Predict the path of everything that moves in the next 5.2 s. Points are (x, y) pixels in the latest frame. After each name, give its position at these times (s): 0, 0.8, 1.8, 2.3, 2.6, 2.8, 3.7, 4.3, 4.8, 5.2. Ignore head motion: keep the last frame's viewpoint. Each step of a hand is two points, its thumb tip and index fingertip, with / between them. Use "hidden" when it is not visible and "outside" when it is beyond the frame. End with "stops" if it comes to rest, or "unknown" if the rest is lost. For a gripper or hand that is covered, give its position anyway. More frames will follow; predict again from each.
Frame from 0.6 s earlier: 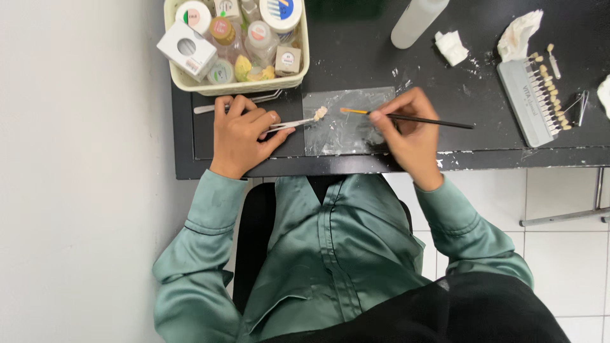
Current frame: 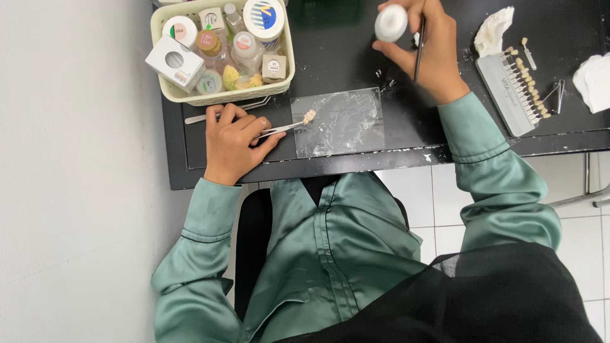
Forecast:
white plastic squeeze bottle: (391, 24) (376, 56) (377, 54) (388, 55) (388, 58) (387, 57) (395, 49) stops
thin black paintbrush: (419, 43) (391, 47) (396, 48) (415, 58) (414, 52) (414, 51) (463, 50) (380, 148) (385, 150) (387, 150)
metal tweezers with dental crown: (279, 129) (279, 130) (279, 131) (259, 151) (253, 151) (253, 151) (253, 151) (254, 152) (253, 151) (258, 151)
left hand: (281, 133)/(264, 132) (281, 134)/(263, 134) (282, 135)/(265, 133) (263, 154)/(249, 152) (254, 156)/(241, 153) (254, 156)/(241, 152) (255, 156)/(241, 151) (254, 157)/(241, 152) (253, 157)/(241, 151) (260, 158)/(247, 154)
right hand: (378, 44)/(417, 31) (386, 59)/(392, 66) (384, 62)/(397, 64) (365, 75)/(406, 55) (362, 80)/(409, 60) (362, 80)/(408, 62) (449, 53)/(437, 55) (379, 150)/(378, 146) (369, 146)/(387, 147) (373, 144)/(389, 145)

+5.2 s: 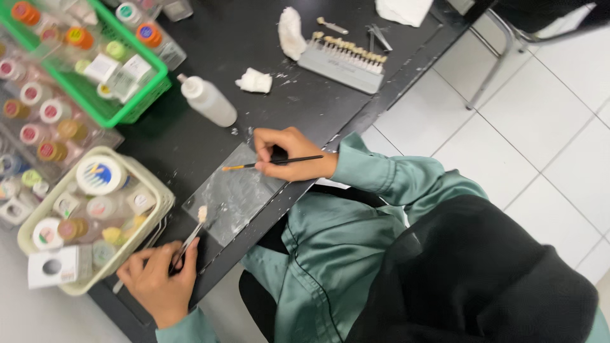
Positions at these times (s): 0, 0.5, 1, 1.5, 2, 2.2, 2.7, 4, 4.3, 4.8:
thin black paintbrush: (274, 162) (277, 143) (284, 143) (288, 142) (286, 139) (283, 138) (281, 142) (279, 153) (279, 155) (277, 163)
metal tweezers with dental crown: (190, 238) (191, 219) (192, 217) (192, 217) (193, 216) (193, 216) (192, 217) (190, 218) (192, 221) (192, 229)
left hand: (195, 242)/(181, 248) (195, 221)/(182, 229) (197, 219)/(182, 227) (197, 218)/(182, 227) (197, 219)/(182, 226) (197, 218)/(182, 227) (198, 219)/(182, 227) (195, 223)/(181, 231) (197, 226)/(181, 230) (196, 233)/(181, 238)
right hand: (260, 167)/(272, 157) (260, 149)/(268, 137) (267, 148)/(275, 138) (272, 145)/(279, 137) (269, 141)/(280, 134) (267, 138)/(280, 133) (265, 144)/(277, 139) (265, 159)/(275, 151) (265, 160)/(273, 152) (267, 168)/(275, 160)

